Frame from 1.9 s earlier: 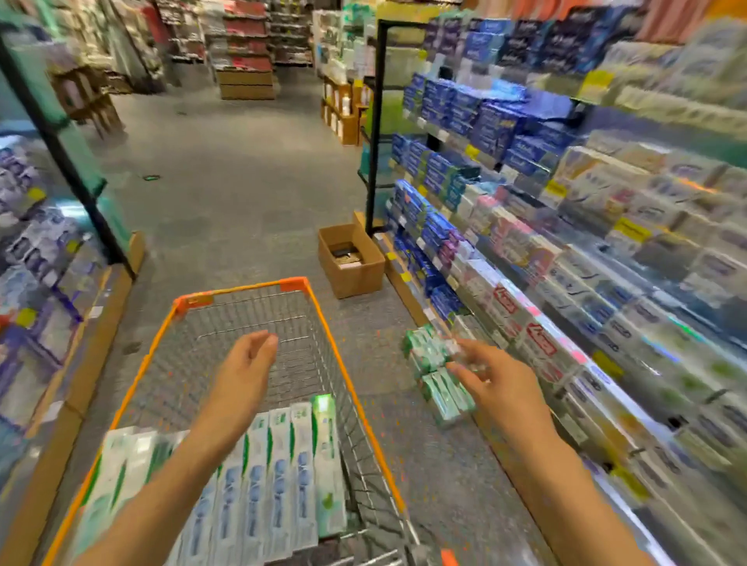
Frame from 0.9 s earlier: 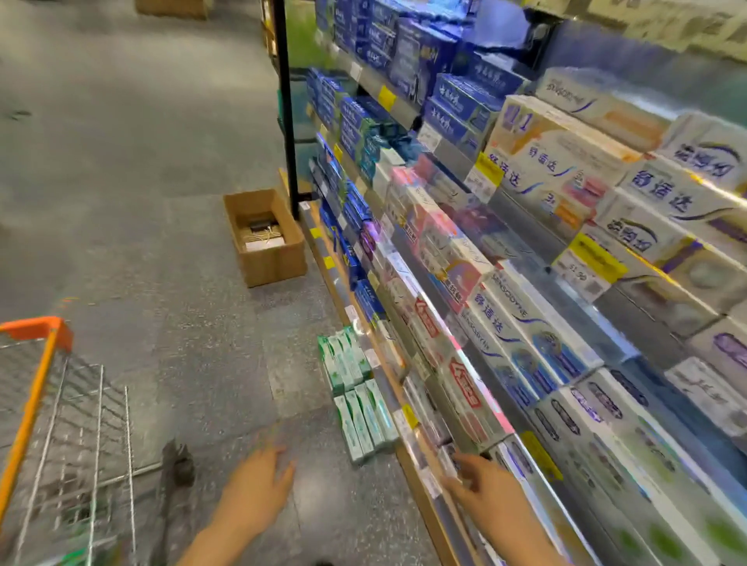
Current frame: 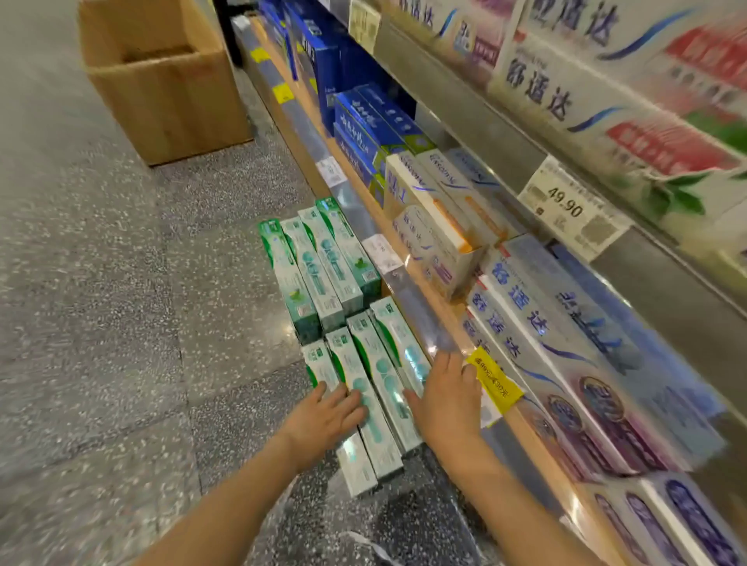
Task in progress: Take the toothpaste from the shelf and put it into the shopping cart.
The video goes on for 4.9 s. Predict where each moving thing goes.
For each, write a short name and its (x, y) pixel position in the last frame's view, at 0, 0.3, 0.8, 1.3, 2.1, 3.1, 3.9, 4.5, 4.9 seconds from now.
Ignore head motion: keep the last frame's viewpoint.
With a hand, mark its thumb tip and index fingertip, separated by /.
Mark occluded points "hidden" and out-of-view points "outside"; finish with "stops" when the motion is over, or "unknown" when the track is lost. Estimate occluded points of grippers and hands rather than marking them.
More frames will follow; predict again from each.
green and white Darlie toothpaste box: (403, 348) (403, 347) (400, 359) (449, 274) hidden hidden hidden hidden hidden
green and white Darlie toothpaste box: (364, 403) (369, 400) (357, 426) (288, 410) hidden hidden hidden hidden hidden
green and white Darlie toothpaste box: (338, 420) (343, 413) (330, 437) (206, 451) hidden hidden hidden hidden hidden
left hand: (301, 475)/(346, 414) (317, 445)/(358, 395) (337, 435)/(375, 411) (169, 492)/(288, 377) unknown
right hand: (398, 423)/(436, 378) (414, 412)/(433, 376) (419, 420)/(428, 396) (449, 352)/(505, 307) unknown

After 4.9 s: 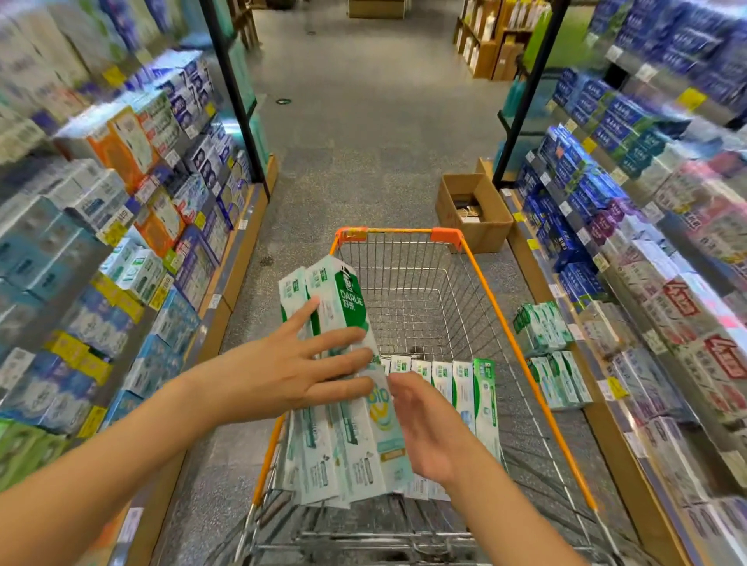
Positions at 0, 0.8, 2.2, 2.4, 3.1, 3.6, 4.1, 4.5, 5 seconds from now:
green and white Darlie toothpaste box: (356, 379) (382, 367) hidden (372, 436) (372, 436) (372, 436) hidden hidden hidden
green and white Darlie toothpaste box: (307, 387) (343, 372) (367, 387) (414, 373) (396, 422) (455, 458) hidden hidden hidden
left hand: (303, 371)/(370, 365) (364, 339)/(373, 329) (351, 366)/(351, 346) (377, 354)/(372, 325) (322, 389)/(323, 367) (504, 338)/(504, 320) outside (739, 344)/outside (612, 321)/(606, 321)
right hand: (370, 379)/(344, 381) (365, 378)/(352, 361) (340, 355)/(355, 355) (385, 344)/(395, 346) (380, 400)/(405, 423) (543, 345)/(562, 335) outside outside (661, 346)/(661, 351)

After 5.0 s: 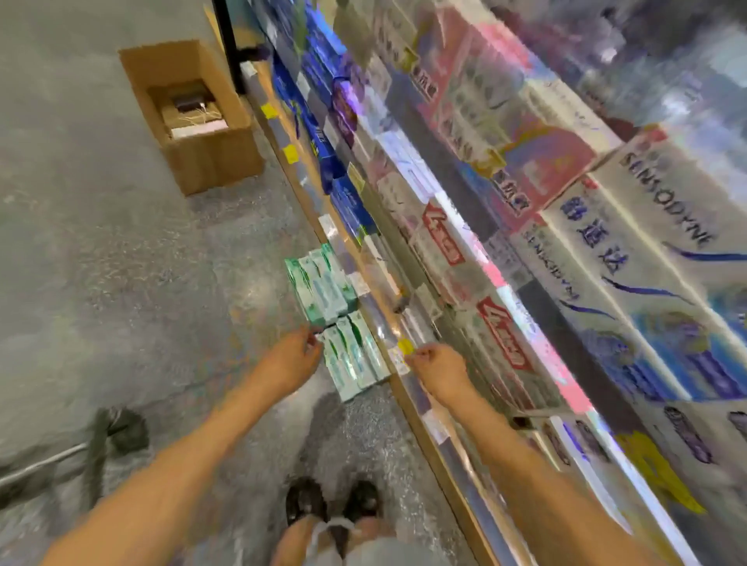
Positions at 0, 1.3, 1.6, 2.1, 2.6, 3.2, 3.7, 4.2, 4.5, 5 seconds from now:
green and white Darlie toothpaste box: (370, 347) (372, 358) (373, 353) (265, 198) hidden hidden hidden hidden hidden hidden
green and white Darlie toothpaste box: (356, 352) (360, 362) (358, 359) (228, 246) hidden hidden hidden hidden hidden hidden
left hand: (317, 340)/(318, 332) (359, 357)/(379, 344) (360, 349)/(379, 333) (189, 296)/(235, 185) unknown
right hand: (404, 358)/(408, 363) (352, 377)/(377, 350) (361, 374)/(379, 340) (222, 363)/(301, 219) unknown

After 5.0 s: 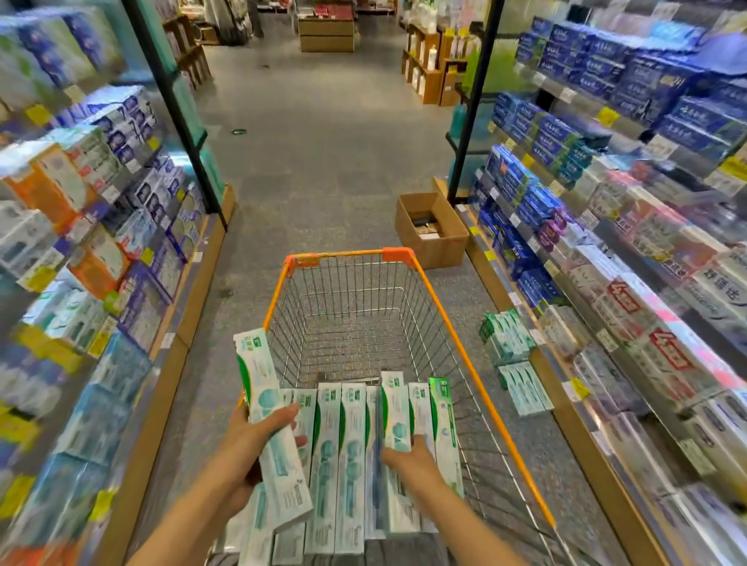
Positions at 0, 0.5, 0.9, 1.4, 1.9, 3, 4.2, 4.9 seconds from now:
green and white Darlie toothpaste box: (398, 449) (379, 467) (412, 495) stops
green and white Darlie toothpaste box: (273, 426) (316, 430) (413, 406) (415, 456) (405, 462) hidden hidden hidden
green and white Darlie toothpaste box: hidden hidden hidden hidden hidden outside (521, 387) (519, 387)
green and white Darlie toothpaste box: hidden hidden hidden hidden hidden outside (513, 392) (511, 391)
left hand: (299, 413)/(285, 398) (345, 416)/(323, 396) (379, 355)/(429, 362) (335, 383)/(356, 381) (346, 401)/(361, 401) (715, 348)/(712, 352) (509, 391)/(520, 377) (516, 386)/(527, 378)
right hand: (379, 449)/(407, 435) (369, 458)/(392, 437) (397, 427)/(397, 391) (405, 467)/(417, 438) (380, 470)/(415, 433) outside (520, 398)/(530, 394) (517, 399)/(534, 384)

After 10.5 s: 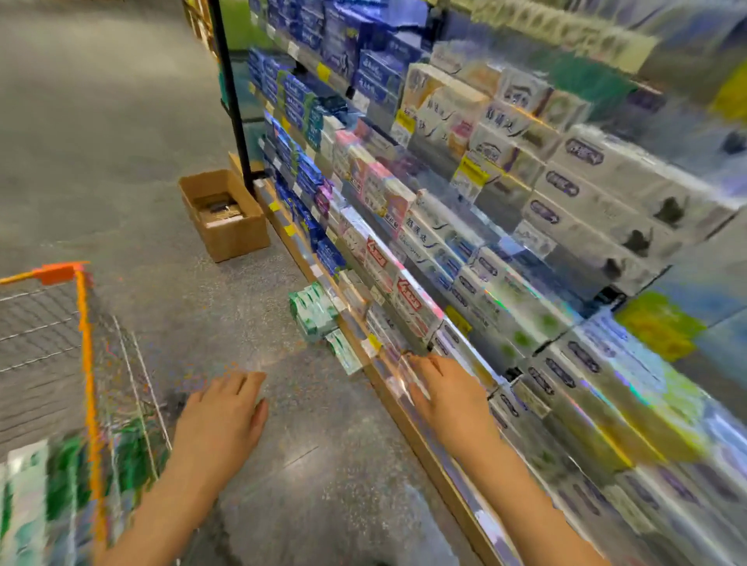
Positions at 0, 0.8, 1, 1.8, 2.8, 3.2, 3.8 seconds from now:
pair of green and white toothpaste boxes: (343, 351) (343, 351) (343, 351) (342, 353) (159, 65) outside outside
left hand: (263, 403)/(254, 385) (303, 301)/(305, 293) (317, 307)/(319, 298) (330, 352)/(342, 343) (178, 107)/(117, 83) outside outside
right hand: (407, 393)/(410, 375) (367, 293)/(367, 293) (356, 306)/(357, 306) (335, 369)/(346, 358) (193, 75)/(206, 6) outside outside

